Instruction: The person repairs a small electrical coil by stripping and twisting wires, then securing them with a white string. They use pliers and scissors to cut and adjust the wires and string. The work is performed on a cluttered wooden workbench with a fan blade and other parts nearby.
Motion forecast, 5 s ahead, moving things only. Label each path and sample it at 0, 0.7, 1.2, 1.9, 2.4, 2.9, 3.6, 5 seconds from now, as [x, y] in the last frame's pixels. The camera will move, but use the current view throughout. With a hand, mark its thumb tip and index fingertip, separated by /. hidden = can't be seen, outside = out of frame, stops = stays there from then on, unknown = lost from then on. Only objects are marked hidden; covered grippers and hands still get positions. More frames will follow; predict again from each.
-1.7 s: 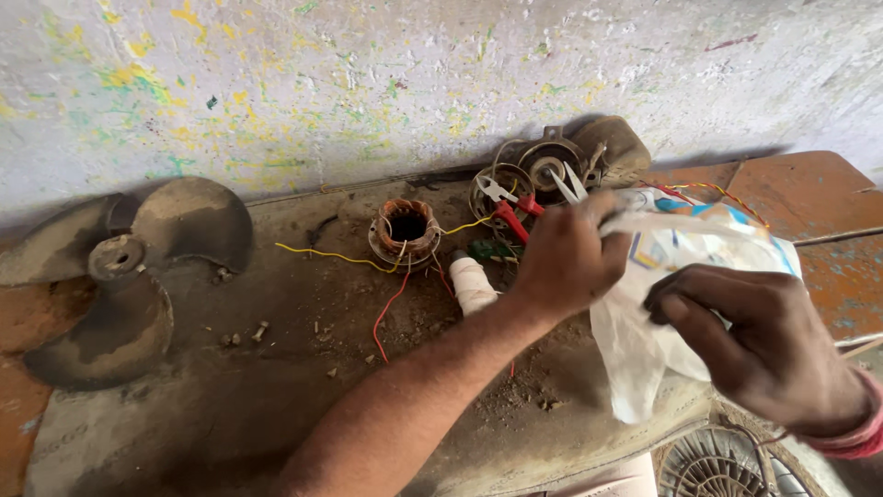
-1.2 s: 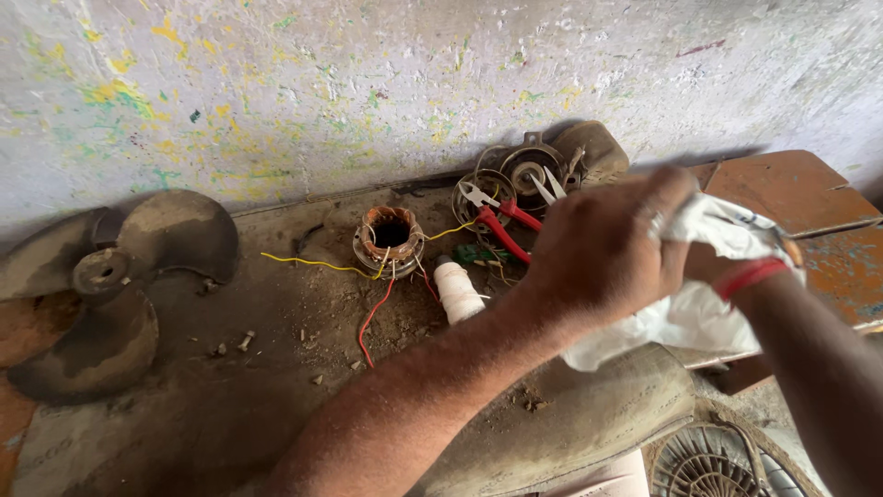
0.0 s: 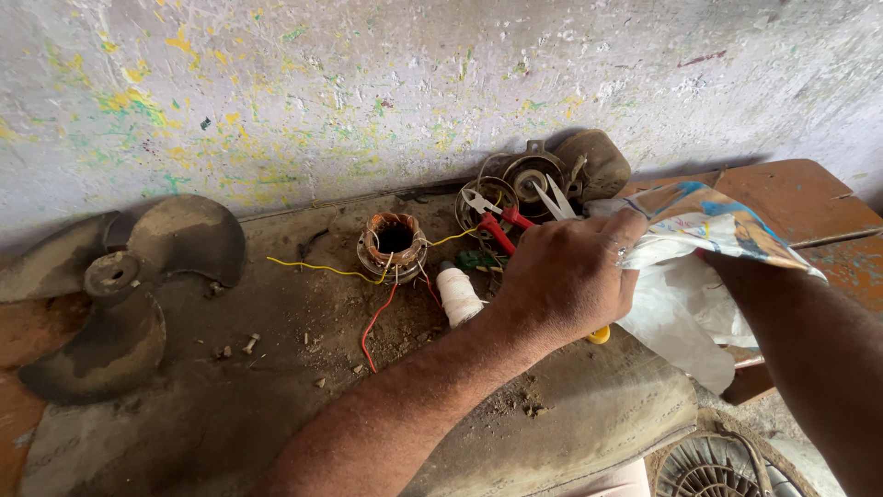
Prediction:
white plastic bag with blue print: [697, 276] [751, 278] [772, 289] [694, 259] [715, 270] [714, 279] [688, 296] [720, 299]
left hand: [633, 264]/[634, 232] [667, 245]/[666, 225] [748, 284]/[747, 241] [625, 180]/[610, 167] [627, 167]/[611, 162] [625, 184]/[613, 177] [632, 229]/[623, 199] [668, 294]/[644, 250]
right hand: [633, 208]/[628, 198] [634, 209]/[628, 194] [638, 213]/[631, 195] [701, 288]/[690, 260] [694, 332]/[681, 302] [669, 329]/[660, 315] [655, 265]/[670, 260] [754, 312]/[741, 304]

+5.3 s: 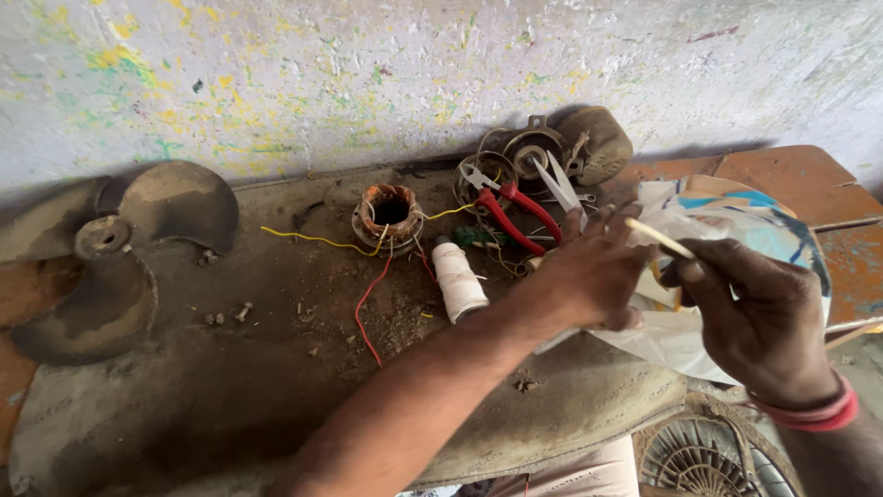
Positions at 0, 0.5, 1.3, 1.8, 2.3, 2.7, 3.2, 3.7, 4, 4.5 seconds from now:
white plastic bag with blue print: [717, 262] [711, 292] [724, 220] [688, 219] stops
yellow-handled scissors: [570, 203] [570, 203] [570, 203] [573, 224] [584, 247] [598, 150] [481, 231] [457, 185] [467, 189] [475, 197]
long white insulation sleeve: [661, 239] [553, 230] [416, 144] [497, 182] [511, 135] [505, 143] [506, 139] [503, 132] [508, 137] [508, 137]
left hand: [632, 317]/[673, 241] [545, 230]/[548, 227] [213, 111]/[255, 120] [371, 161]/[395, 154] [392, 122]/[409, 111] [388, 127]/[392, 120] [388, 127]/[382, 120] [408, 138]/[399, 127] [417, 146]/[404, 126] [415, 143]/[410, 133]
right hand: [697, 271]/[681, 253] [539, 295]/[580, 244] [650, 239]/[687, 197] [594, 282]/[609, 259] [625, 343]/[637, 257] [636, 317]/[675, 205] [567, 339]/[522, 266] [509, 271]/[478, 224] [515, 277]/[479, 229] [517, 286]/[480, 240]

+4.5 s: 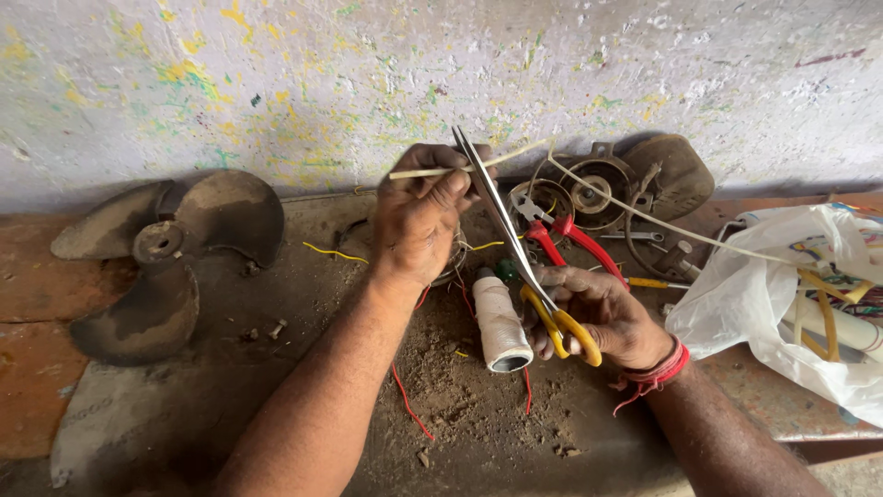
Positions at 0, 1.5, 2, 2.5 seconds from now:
yellow-handled scissors: [523, 265] [513, 269] [549, 262] [561, 267]
long white insulation sleeve: [570, 177] [571, 172] [597, 193] [602, 198]
short white sleeve piece: hidden [406, 160] [398, 157] [451, 296]
left hand: [463, 177]/[458, 166] [448, 164]/[443, 160] [425, 167]/[425, 159] [433, 305]/[424, 302]
right hand: [566, 343]/[528, 281] [569, 348]/[536, 293] [610, 318]/[557, 278] [603, 319]/[563, 275]

